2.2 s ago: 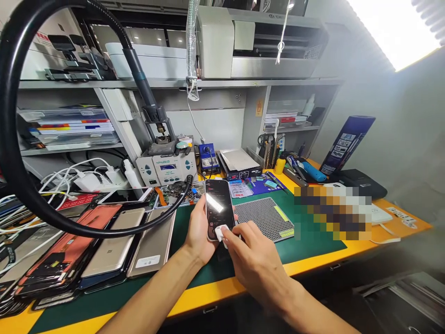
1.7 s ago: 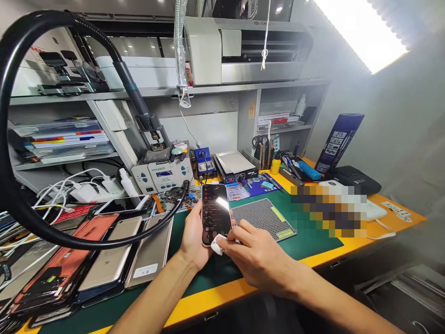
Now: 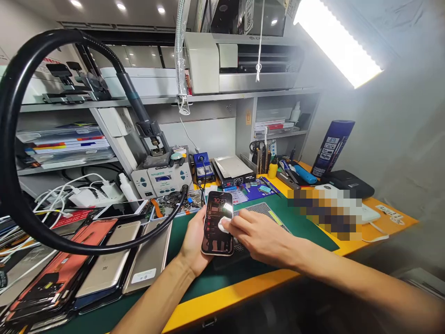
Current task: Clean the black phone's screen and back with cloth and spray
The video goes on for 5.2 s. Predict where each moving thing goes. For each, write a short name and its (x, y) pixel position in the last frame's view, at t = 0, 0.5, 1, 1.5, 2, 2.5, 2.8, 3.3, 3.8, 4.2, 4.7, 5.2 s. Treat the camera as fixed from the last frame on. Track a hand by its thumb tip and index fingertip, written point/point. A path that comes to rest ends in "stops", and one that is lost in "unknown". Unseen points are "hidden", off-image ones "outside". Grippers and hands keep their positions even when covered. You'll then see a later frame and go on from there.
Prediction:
small white cleaning cloth: (224, 225) (230, 212) (208, 223) (206, 225) (213, 205) (215, 202) (209, 241) (216, 195) (222, 191) (215, 194) (216, 193) (214, 201)
left hand: (212, 206)/(224, 210) (213, 206)/(228, 210) (210, 204)/(223, 213) (201, 201)/(223, 210) (199, 202)/(226, 207) (201, 202)/(228, 206) (200, 201)/(228, 206) (201, 201)/(227, 207) (205, 202)/(233, 216) (202, 201)/(229, 212) (203, 201)/(230, 208) (203, 202)/(230, 208)
right hand: (237, 235)/(229, 233) (242, 221)/(232, 217) (219, 232)/(216, 228) (217, 237)/(213, 233) (224, 217)/(215, 210) (225, 215)/(220, 212) (220, 261)/(218, 257) (216, 212)/(210, 199) (217, 187)/(217, 192) (213, 192)/(214, 194) (215, 193)/(216, 196) (213, 201)/(213, 204)

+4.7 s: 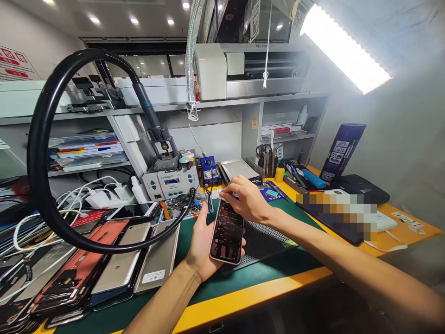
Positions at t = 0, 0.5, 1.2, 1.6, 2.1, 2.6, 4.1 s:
black smartphone: (228, 230) (227, 232) (222, 221) (220, 222) (222, 223) (227, 227) (229, 228)
small white cleaning cloth: (223, 197) (221, 204) (208, 240) (218, 245) (235, 242) (244, 200) (252, 201)
left hand: (210, 204)/(238, 212) (210, 205)/(237, 211) (203, 204)/(227, 209) (206, 204)/(229, 208) (215, 205)/(235, 207) (219, 207)/(242, 217) (223, 209)/(245, 217)
right hand: (222, 196)/(223, 199) (221, 204)/(221, 207) (210, 241)/(212, 247) (222, 249)/(220, 255) (238, 247)/(235, 248) (244, 197)/(246, 201) (248, 193)/(251, 201)

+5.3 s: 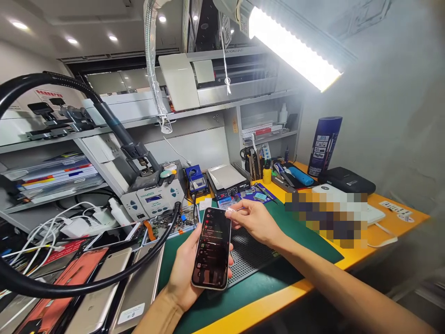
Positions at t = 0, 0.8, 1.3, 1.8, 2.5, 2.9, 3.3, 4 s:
black smartphone: (213, 248) (211, 248) (212, 247) (212, 247) (215, 251) (215, 251) (211, 254) (200, 239)
small white cleaning cloth: (229, 212) (225, 226) (231, 206) (229, 197) (210, 211) (206, 207) (201, 220) (193, 270)
left hand: (205, 226)/(229, 238) (204, 225)/(227, 235) (206, 225)/(228, 237) (204, 224)/(228, 234) (207, 227)/(231, 238) (205, 225)/(230, 239) (194, 222)/(222, 232) (188, 221)/(210, 222)
right hand: (226, 213)/(228, 215) (225, 222)/(226, 225) (228, 202)/(232, 208) (229, 197)/(227, 196) (207, 210)/(213, 211) (204, 208)/(213, 207) (203, 219)/(212, 223) (195, 272)/(209, 271)

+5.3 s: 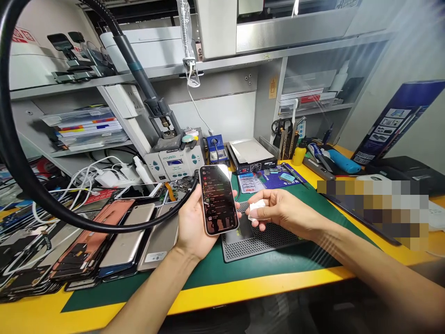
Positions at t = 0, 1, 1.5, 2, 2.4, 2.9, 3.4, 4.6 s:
black smartphone: (218, 199) (218, 201) (224, 205) (222, 203) (227, 207) (226, 206) (227, 208) (215, 199)
small white cleaning cloth: (256, 210) (233, 224) (215, 202) (214, 221) (213, 184) (226, 175) (240, 179) (227, 205)
left hand: (204, 186)/(228, 185) (205, 187)/(225, 183) (200, 185)/(233, 184) (196, 185)/(229, 185) (202, 187)/(234, 190) (202, 186)/(237, 194) (212, 187)/(241, 194) (200, 183)/(221, 178)
right hand: (250, 214)/(248, 209) (224, 224)/(234, 213) (210, 201)/(220, 185) (209, 229)/(213, 199) (209, 178)/(217, 185) (223, 164)/(228, 190) (235, 168)/(238, 192) (220, 196)/(235, 208)

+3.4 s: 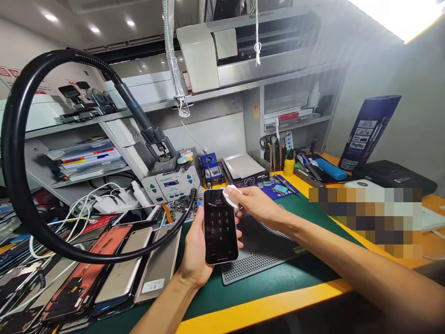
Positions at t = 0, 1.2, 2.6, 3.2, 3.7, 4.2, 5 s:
black smartphone: (220, 226) (209, 219) (218, 225) (219, 226) (215, 224) (208, 221) (210, 220)
small white cleaning cloth: (231, 197) (221, 223) (242, 185) (228, 194) (226, 211) (226, 244) (208, 246)
left hand: (205, 207)/(234, 212) (193, 204)/(214, 197) (202, 206)/(228, 209) (204, 207)/(229, 210) (202, 207)/(223, 208) (192, 205)/(215, 205) (191, 205)/(217, 203)
right hand: (224, 187)/(230, 209) (214, 215)/(231, 226) (240, 177)/(243, 181) (224, 192)/(232, 195) (222, 210)/(238, 215) (221, 251)/(242, 244) (200, 249)/(227, 246)

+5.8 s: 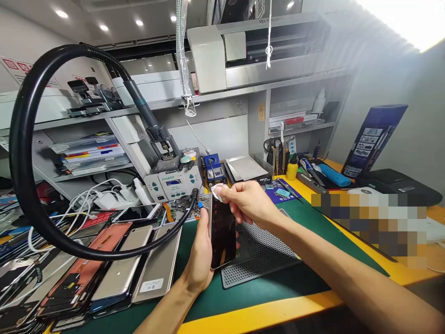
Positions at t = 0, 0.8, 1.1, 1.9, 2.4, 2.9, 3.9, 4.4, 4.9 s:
black smartphone: (223, 229) (221, 231) (208, 220) (205, 219) (214, 223) (224, 231) (232, 246) (230, 240) (230, 241)
small white cleaning cloth: (218, 192) (215, 200) (205, 238) (226, 242) (230, 224) (239, 198) (232, 210) (245, 193) (249, 188)
left hand: (209, 209)/(233, 212) (203, 205)/(231, 209) (184, 203)/(216, 202) (189, 203)/(211, 201) (202, 206)/(221, 204) (216, 209)/(240, 222) (224, 215)/(254, 245) (222, 213)/(252, 238) (222, 213)/(250, 234)
right hand: (214, 188)/(232, 206) (210, 197)/(225, 212) (196, 240)/(223, 250) (219, 246)/(243, 250) (222, 223)/(233, 228) (233, 193)/(245, 199) (230, 209)/(239, 210) (240, 191)/(251, 202) (242, 189)/(247, 186)

